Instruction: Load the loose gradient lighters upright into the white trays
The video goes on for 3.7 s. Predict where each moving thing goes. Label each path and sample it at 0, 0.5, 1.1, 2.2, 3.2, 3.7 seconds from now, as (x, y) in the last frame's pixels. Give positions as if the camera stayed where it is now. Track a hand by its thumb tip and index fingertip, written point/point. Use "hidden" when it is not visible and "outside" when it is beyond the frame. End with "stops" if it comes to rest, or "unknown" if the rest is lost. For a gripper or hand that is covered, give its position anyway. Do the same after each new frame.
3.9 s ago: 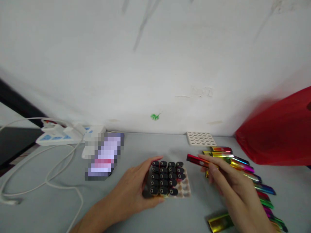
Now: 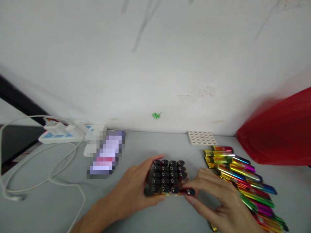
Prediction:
green-gold gradient lighter: (214, 227) (214, 227) (205, 189) (208, 174) (216, 178) (199, 182)
right hand: (188, 197)/(181, 191) outside/(209, 210) (203, 173)/(201, 177) (209, 160)/(204, 182) (212, 164)/(221, 194) (198, 176)/(194, 178)

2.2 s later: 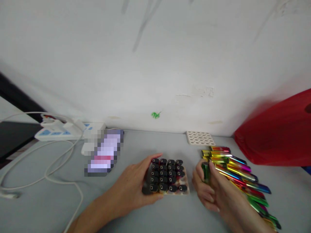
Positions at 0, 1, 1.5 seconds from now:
green-gold gradient lighter: (206, 173) (213, 177) (196, 181)
right hand: (207, 160)/(201, 181) (210, 163)/(217, 193) (195, 176)/(191, 177)

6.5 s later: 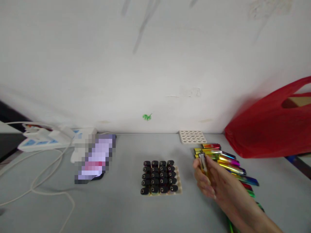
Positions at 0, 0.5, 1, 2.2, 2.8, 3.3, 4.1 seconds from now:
yellow-silver gradient lighter: (204, 164) (203, 166) (209, 169) (208, 170) (206, 171) (205, 170) (186, 182)
right hand: (205, 154)/(193, 166) (207, 155)/(192, 167) (207, 154)/(216, 186) (205, 160)/(215, 185) (201, 160)/(211, 186) (201, 161)/(211, 185) (182, 174)/(186, 184)

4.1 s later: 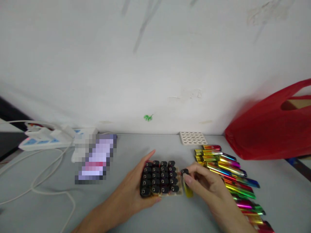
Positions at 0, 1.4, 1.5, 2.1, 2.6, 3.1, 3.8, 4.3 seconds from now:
yellow-silver gradient lighter: (187, 183) (183, 190) (183, 190) (186, 189) (182, 188) (183, 192) stops
magenta gradient lighter: hidden hidden hidden hidden hidden hidden (194, 172) (199, 165)
left hand: (158, 197)/(155, 152) (159, 198)/(155, 153) (158, 198)/(155, 153) (158, 198)/(155, 153) (159, 197)/(156, 153) (157, 199)/(155, 153) (158, 198)/(155, 152) (159, 204)/(155, 154)
right hand: (184, 174)/(187, 185) (189, 189)/(184, 190) (189, 188)/(184, 190) (190, 190)/(186, 193) (189, 193)/(181, 185) (207, 178)/(205, 174) (199, 161)/(197, 164) (202, 160)/(194, 167)

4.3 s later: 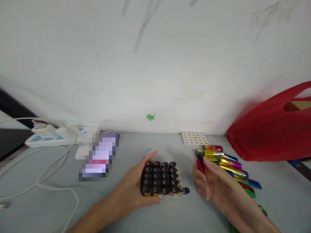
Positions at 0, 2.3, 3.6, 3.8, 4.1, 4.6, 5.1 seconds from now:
white tray filled with black-topped lighters: (162, 180) (163, 180) (163, 180) (163, 180) (163, 180) (162, 180) (162, 188)
magenta gradient lighter: (201, 164) (208, 170) (209, 170) (209, 171) (210, 172) (210, 170) (202, 170)
left hand: (160, 202)/(157, 153) (162, 183)/(167, 181) (139, 152)/(140, 138) (139, 152)/(142, 140) (141, 158)/(149, 144) (160, 208)/(162, 159) (154, 212)/(166, 161)
right hand: (204, 159)/(195, 167) (209, 155)/(211, 183) (206, 160)/(214, 184) (205, 161)/(214, 184) (205, 161)/(213, 184) (206, 160)/(214, 183) (204, 160)/(197, 176)

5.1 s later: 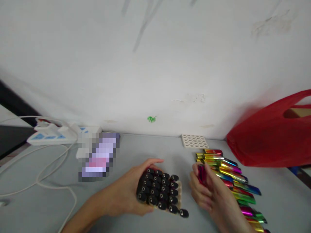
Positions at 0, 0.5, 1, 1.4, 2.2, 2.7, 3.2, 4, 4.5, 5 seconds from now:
white tray filled with black-topped lighters: (161, 192) (160, 189) (161, 183) (166, 178) (167, 178) (166, 179) (164, 180) (165, 179) stops
magenta gradient lighter: (202, 174) (187, 193) (183, 195) (181, 193) (164, 197) stops
gold gradient lighter: hidden hidden hidden hidden (204, 163) (199, 159) (187, 167) (204, 174) (204, 180) (203, 178)
left hand: (153, 216)/(166, 164) (153, 208)/(163, 162) (153, 194)/(156, 153) (154, 180)/(153, 148) (152, 202)/(156, 151) (165, 213)/(152, 148) (157, 213)/(152, 146) (160, 214)/(153, 146) (161, 211)/(153, 147) (160, 207)/(154, 147)
right hand: (203, 163)/(196, 180) (187, 186)/(186, 194) (182, 196)/(187, 204) (188, 193)/(184, 192) (204, 169)/(202, 159) (209, 169)/(198, 159) (194, 171)/(185, 165) (205, 162)/(196, 181) (199, 170)/(207, 196) (198, 167)/(207, 194)

